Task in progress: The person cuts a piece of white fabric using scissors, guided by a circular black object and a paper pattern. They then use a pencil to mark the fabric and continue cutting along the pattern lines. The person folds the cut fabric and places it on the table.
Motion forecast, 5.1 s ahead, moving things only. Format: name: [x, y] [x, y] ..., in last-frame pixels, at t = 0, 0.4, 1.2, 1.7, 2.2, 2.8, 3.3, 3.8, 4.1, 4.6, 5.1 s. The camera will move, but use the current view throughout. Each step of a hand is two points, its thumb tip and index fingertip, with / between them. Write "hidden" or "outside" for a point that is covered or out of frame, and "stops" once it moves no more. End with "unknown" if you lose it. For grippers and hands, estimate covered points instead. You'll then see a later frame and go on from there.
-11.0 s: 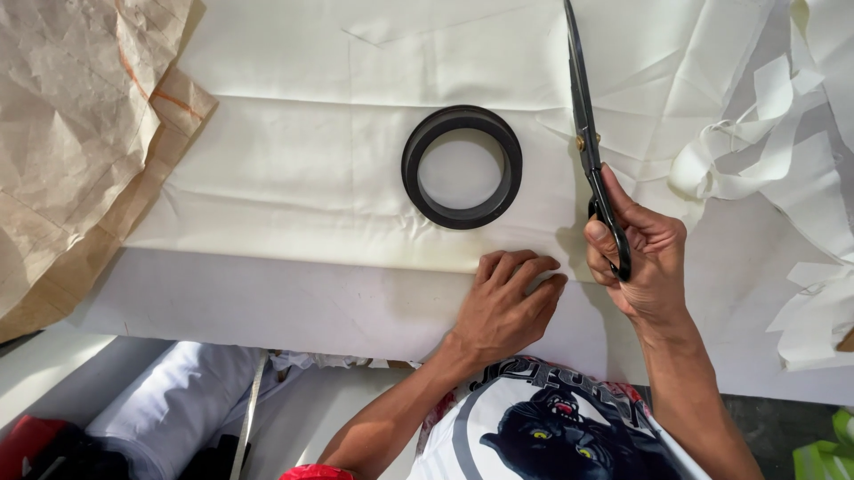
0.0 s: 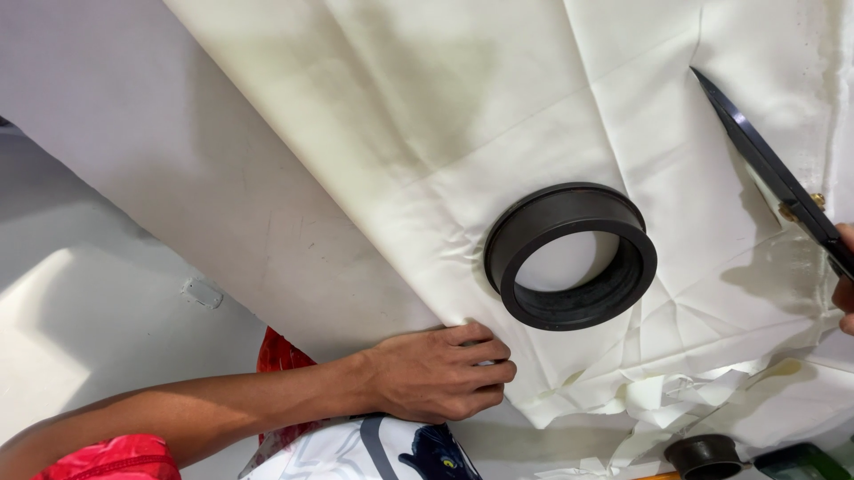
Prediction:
black tailor's scissors: hidden [786, 222] [717, 257] [694, 266] [680, 263] [675, 262] [674, 249] [672, 249] [672, 248] [693, 348] outside
left hand: [489, 377]/[472, 384] [490, 381]/[479, 385] [644, 55]/[635, 60] [610, 84]/[615, 76] [613, 66]/[600, 75] [609, 59]/[594, 81] [596, 56]/[585, 81] [595, 60]/[580, 81] [589, 63]/[570, 86] [600, 104]/[575, 100] [331, 120]/[312, 100]

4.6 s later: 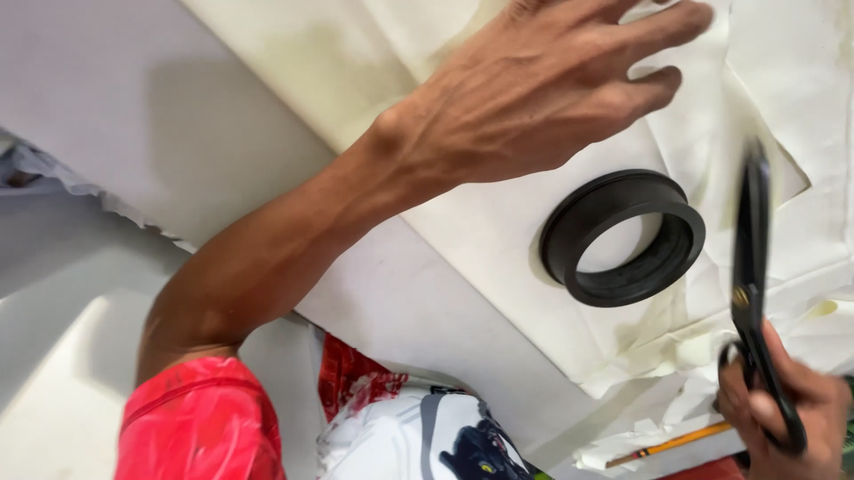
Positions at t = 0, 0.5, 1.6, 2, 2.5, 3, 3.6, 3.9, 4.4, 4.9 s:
black tailor's scissors: [747, 296] [555, 454] [339, 422] [338, 300] [353, 283] [345, 281] [373, 258] [405, 241] [431, 229] [458, 207]
left hand: [656, 86]/[630, 85] [422, 138]/[409, 125] [375, 203]/[402, 177] [370, 191]/[402, 182] [374, 166]/[400, 176] [380, 163]/[394, 172] [379, 160]/[397, 169] [381, 157]/[398, 169] [386, 158]/[401, 167] [391, 154]/[402, 163]
right hand: [754, 407]/[763, 317] outside/[546, 474] outside/[240, 470] [259, 383]/[309, 322] [267, 354]/[331, 308] [251, 355]/[320, 315] [284, 327]/[349, 292] [319, 315]/[377, 272] [348, 304]/[401, 257] [367, 286]/[424, 244]

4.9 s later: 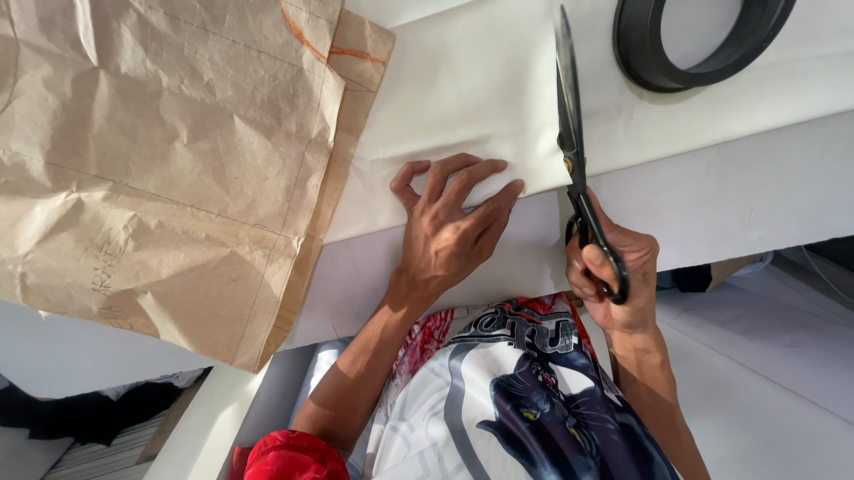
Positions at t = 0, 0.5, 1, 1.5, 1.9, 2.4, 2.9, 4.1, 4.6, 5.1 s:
black tailor's scissors: [574, 160] [568, 130] [569, 94] [570, 73] [567, 67] [566, 66] [567, 63] [652, 329] [831, 283] outside
left hand: [511, 193]/[519, 191] [508, 192]/[518, 189] [508, 190]/[518, 187] [506, 191]/[516, 188] [504, 191]/[517, 186] [505, 191]/[515, 187] [506, 194]/[515, 191] [451, 80]/[427, 30] [603, 179]/[612, 122] outside
right hand: [581, 248]/[583, 196] [575, 222]/[580, 167] [587, 184]/[582, 132] [590, 165]/[584, 112] [575, 163]/[581, 108] [577, 160]/[586, 105] [572, 159]/[585, 103] [653, 374]/[665, 325] [791, 338]/[825, 296] outside

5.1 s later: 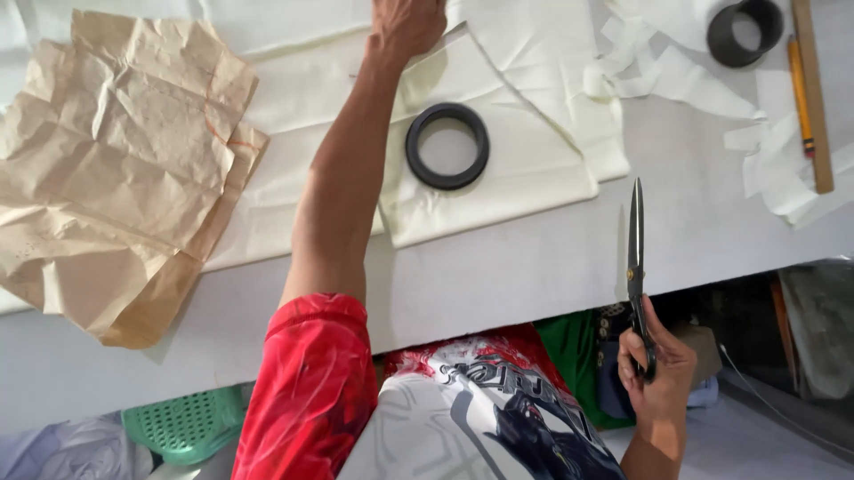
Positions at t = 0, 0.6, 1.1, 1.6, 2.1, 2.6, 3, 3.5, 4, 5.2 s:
black tailor's scissors: [635, 275] [722, 194] [702, 179] stops
wide black ring weight: [447, 147] [447, 147] [437, 151] [437, 151] [433, 153] [433, 153] [433, 153] [433, 153] [433, 153] [613, 231]
cut white fabric piece: [487, 149] [487, 149] [475, 150] [471, 145] [461, 151] [461, 151] [461, 151] [461, 151] [461, 151] [472, 153]
large white fabric sheet: [291, 140] [291, 140] [291, 140] [291, 140] [291, 140] [291, 140] [289, 165] [281, 168] [276, 134] [276, 134]
brown paper pattern: [123, 173] [123, 173] [123, 173] [123, 173] [123, 173] [123, 173] [85, 202] [75, 204] [104, 174] [104, 174]
left hand: [430, 6]/[434, 8] [392, 190]/[374, 173] [477, 179]/[426, 109] [474, 177]/[424, 107] [480, 180]/[408, 109] [324, 216]/[295, 198] [252, 184]/[209, 171] [222, 175]/[181, 158] [336, 167]/[322, 136] [381, 113]/[369, 117]
right hand: [636, 336]/[647, 299] [706, 248]/[728, 224] [664, 220]/[680, 198] [513, 229]/[509, 206] [576, 207]/[582, 188] [628, 197]/[637, 181] [638, 197]/[644, 180] [656, 199]/[670, 184] [461, 201]/[485, 113] [588, 255]/[642, 194]

